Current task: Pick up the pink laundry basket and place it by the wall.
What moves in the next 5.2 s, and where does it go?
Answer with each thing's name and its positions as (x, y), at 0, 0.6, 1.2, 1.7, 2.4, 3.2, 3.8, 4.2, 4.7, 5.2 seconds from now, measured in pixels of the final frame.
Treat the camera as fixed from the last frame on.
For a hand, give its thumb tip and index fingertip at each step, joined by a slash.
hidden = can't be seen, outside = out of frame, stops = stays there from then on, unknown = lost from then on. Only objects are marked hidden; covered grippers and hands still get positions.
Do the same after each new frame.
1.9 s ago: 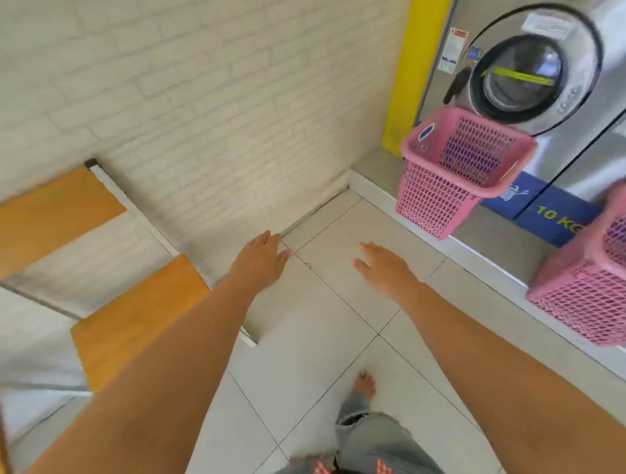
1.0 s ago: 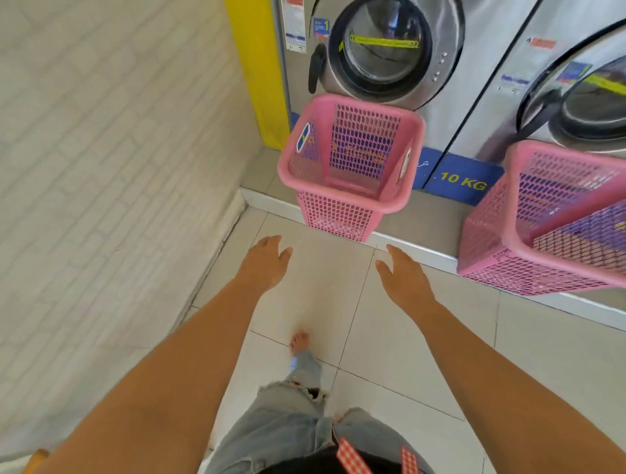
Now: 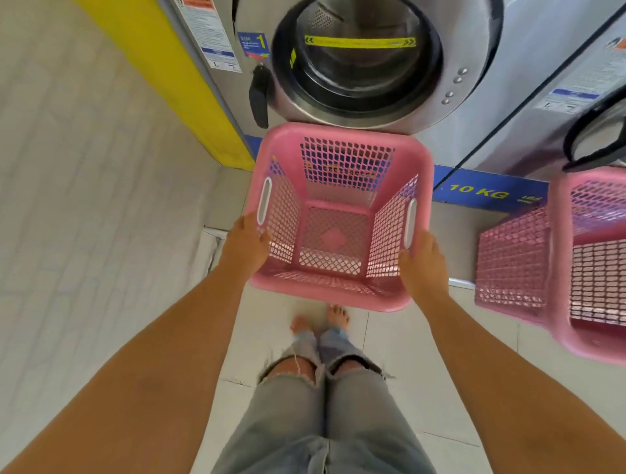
pink square laundry basket: (337, 217) (337, 222) (328, 239) (298, 263) (239, 356) (191, 468) (200, 446) (206, 433) (209, 427) (183, 429)
left hand: (266, 232)/(256, 214) (267, 203)/(261, 172) (252, 201)/(254, 180) (186, 258)/(183, 234) outside outside outside outside outside outside
right hand: (406, 254)/(418, 240) (406, 226)/(417, 199) (404, 237)/(407, 211) (374, 252)/(371, 223) (259, 338)/(235, 316) outside (149, 464)/(128, 458) (159, 444)/(140, 442) (176, 440)/(146, 434) outside/(154, 461)

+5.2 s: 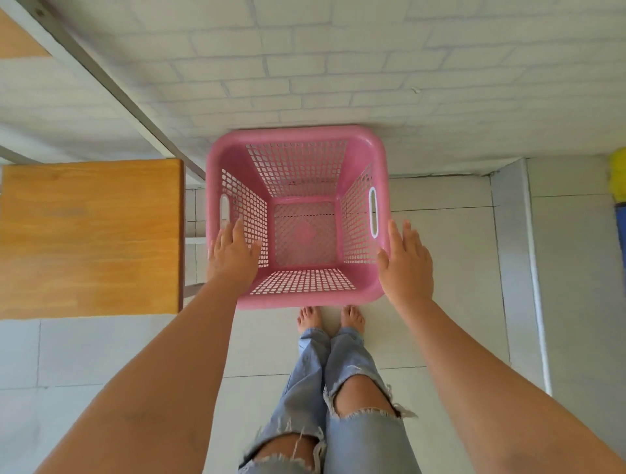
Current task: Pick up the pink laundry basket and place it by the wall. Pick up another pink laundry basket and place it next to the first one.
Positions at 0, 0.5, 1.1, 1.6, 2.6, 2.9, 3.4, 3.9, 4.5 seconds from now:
left hand: (257, 239)/(237, 217) (346, 290)/(331, 255) outside outside outside outside outside outside outside
right hand: (382, 251)/(395, 222) (472, 351)/(493, 323) outside outside outside outside outside outside outside

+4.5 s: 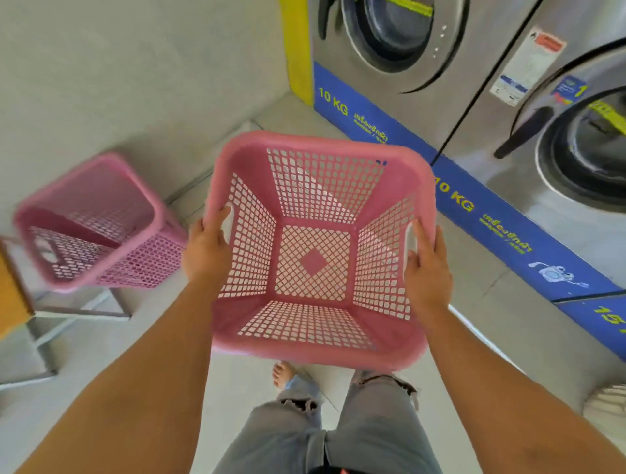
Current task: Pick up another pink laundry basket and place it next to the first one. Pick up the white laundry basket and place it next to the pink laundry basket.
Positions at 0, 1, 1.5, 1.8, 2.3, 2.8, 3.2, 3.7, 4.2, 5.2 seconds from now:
pink square laundry basket: (319, 251) outside (47, 194) (75, 209) (110, 224) (122, 229) (118, 221) stops
left hand: (218, 231)/(224, 206) outside outside outside outside (38, 247)/(20, 232) (27, 226)/(11, 222) (21, 225)/(15, 218) (113, 228)/(117, 224) (464, 380)/(468, 354)
right hand: (413, 252)/(417, 222) (53, 122)/(11, 86) (55, 123)/(34, 105) (75, 142)/(63, 129) (111, 167)/(102, 156) (134, 192)/(127, 176) (104, 177)/(108, 162) (119, 191)/(134, 171) (205, 259)/(230, 245) outside

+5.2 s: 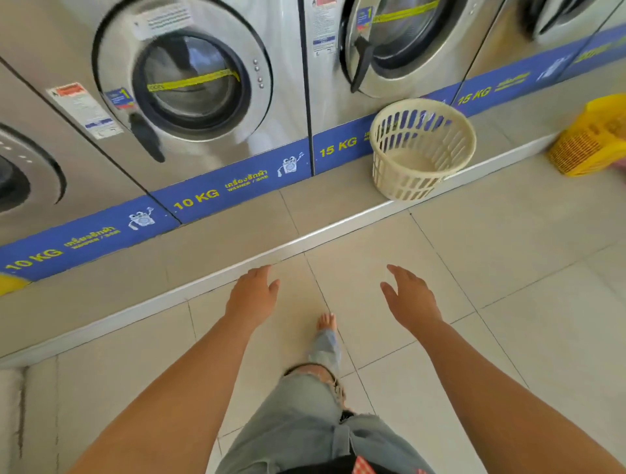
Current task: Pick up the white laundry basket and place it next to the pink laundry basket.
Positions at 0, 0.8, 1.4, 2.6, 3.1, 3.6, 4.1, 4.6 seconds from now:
white round laundry basket: (421, 150) (421, 150) (421, 150) (413, 155) (391, 177) (346, 241) (271, 344) (138, 451)
left hand: (275, 278)/(267, 264) (371, 145)/(359, 141) (407, 133)/(393, 135) (376, 164)/(370, 153) (354, 204)/(342, 191) (316, 303)/(294, 286) (260, 463)/(227, 453) outside
right hand: (385, 282)/(390, 266) (460, 146)/(463, 140) (474, 119)/(472, 113) (460, 130)/(449, 118) (435, 137)/(418, 125) (375, 180)/(351, 169) (275, 257)/(243, 257) (128, 348)/(88, 362)

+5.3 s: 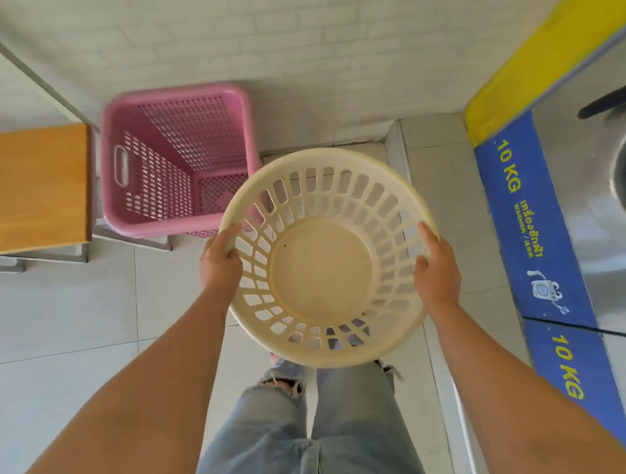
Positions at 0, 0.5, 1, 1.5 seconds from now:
white round laundry basket: (327, 258) (365, 172) (353, 157) (336, 162)
left hand: (228, 253)/(239, 223) (281, 177)/(288, 153) (286, 169)/(290, 150) (281, 173)/(285, 156)
right hand: (425, 258)/(423, 223) (447, 171)/(441, 145) (412, 159)/(409, 138) (384, 163)/(382, 144)

